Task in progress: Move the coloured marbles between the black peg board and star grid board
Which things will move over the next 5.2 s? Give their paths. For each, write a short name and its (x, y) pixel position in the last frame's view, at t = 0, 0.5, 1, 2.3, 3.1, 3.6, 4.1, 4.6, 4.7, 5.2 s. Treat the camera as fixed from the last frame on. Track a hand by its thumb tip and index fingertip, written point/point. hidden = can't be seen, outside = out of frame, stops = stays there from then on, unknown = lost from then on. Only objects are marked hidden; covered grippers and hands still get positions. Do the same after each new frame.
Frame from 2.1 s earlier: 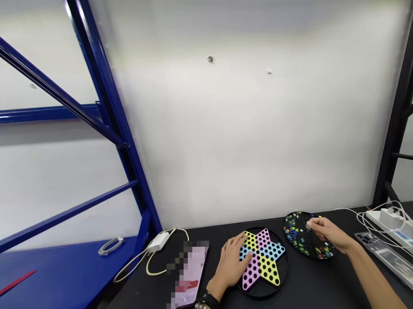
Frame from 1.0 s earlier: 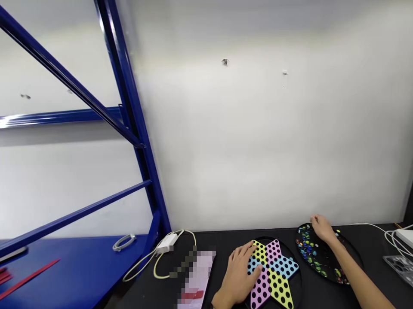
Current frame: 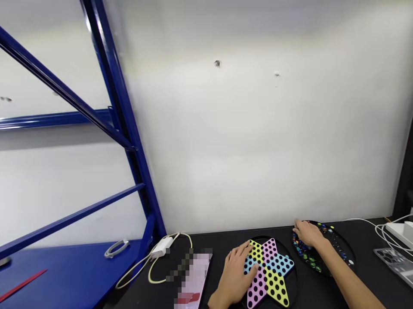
bunch of white marbles: hidden (315, 214) hidden hidden (282, 248) stops
right hand: (295, 230)/(297, 231) (312, 206)/(307, 211) (333, 224)/(336, 227) (277, 236)/(276, 237) (305, 239)/(308, 243) (298, 265)/(298, 265) (310, 225)/(305, 224) (309, 243)/(302, 236) (309, 244)/(302, 238) (313, 230)/(314, 246)

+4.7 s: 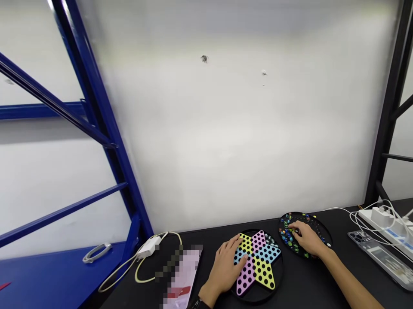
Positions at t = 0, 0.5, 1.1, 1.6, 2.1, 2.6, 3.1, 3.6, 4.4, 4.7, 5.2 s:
right hand: (294, 233)/(288, 228) (297, 220)/(298, 235) (308, 229)/(310, 248) (300, 234)/(299, 249) (299, 234)/(294, 246) (302, 231)/(295, 236) (299, 255)/(293, 248) (290, 253)/(291, 250) (296, 240)/(295, 243) (309, 218)/(306, 221) (309, 217)/(313, 225)

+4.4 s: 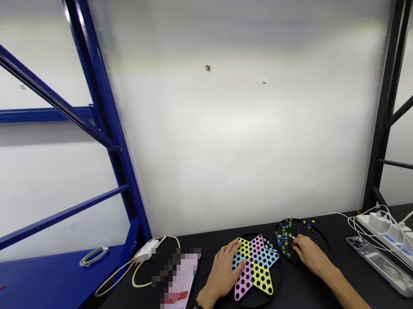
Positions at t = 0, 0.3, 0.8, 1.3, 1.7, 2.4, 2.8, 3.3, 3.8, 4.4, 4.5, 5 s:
right hand: (295, 245)/(294, 248) (308, 222)/(305, 225) (309, 222)/(313, 230) (302, 222)/(307, 227) (291, 219)/(293, 222) (290, 218)/(293, 223) (290, 220)/(291, 223) (290, 219)/(290, 223) (281, 216)/(283, 225) (282, 216)/(282, 224) (278, 219)/(281, 230) (261, 262)/(271, 275)

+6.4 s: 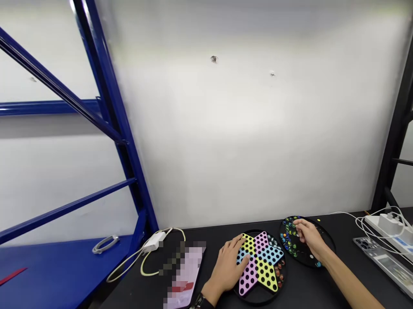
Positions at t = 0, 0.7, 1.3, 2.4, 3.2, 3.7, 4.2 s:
bunch of light blue marbles: hidden hidden (301, 218) (317, 227) hidden hidden (298, 218)
right hand: (295, 225)/(294, 225) (286, 239)/(282, 238) (299, 216)/(301, 226) (312, 221)/(313, 229) (292, 213)/(295, 218) (291, 218)/(292, 220) (294, 204)/(293, 211)

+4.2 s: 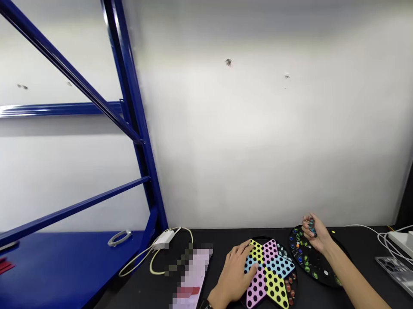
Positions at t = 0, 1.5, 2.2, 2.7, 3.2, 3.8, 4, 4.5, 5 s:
bunch of light blue marbles: (312, 227) (270, 307) stops
right hand: (307, 211)/(305, 219) (302, 256)/(296, 255) (297, 240)/(291, 238) (297, 245)/(287, 237) (294, 241)/(290, 238) (296, 240)/(293, 240) (297, 223)/(294, 227) (298, 217)/(298, 225) (299, 216)/(299, 222)

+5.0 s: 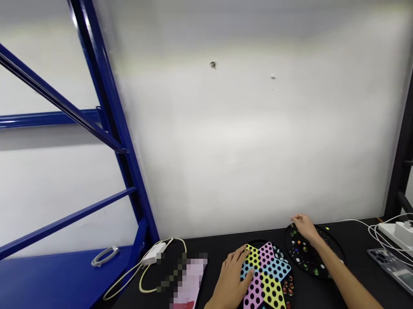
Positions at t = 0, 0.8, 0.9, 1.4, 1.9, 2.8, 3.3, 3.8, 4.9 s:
left hand: (252, 268)/(251, 251) (253, 268)/(252, 251) (253, 268)/(252, 251) (252, 268)/(251, 251) (252, 268)/(252, 250) (230, 247)/(236, 247) (231, 247)/(237, 247) (236, 249)/(241, 248) (241, 254)/(245, 255)
right hand: (294, 217)/(294, 223) (308, 219)/(307, 222) (310, 219)/(310, 224) (312, 226)/(313, 231) (328, 245)/(332, 251) (239, 274)/(239, 280) (237, 302)/(232, 278) (263, 276)/(256, 260) (298, 223)/(300, 229)

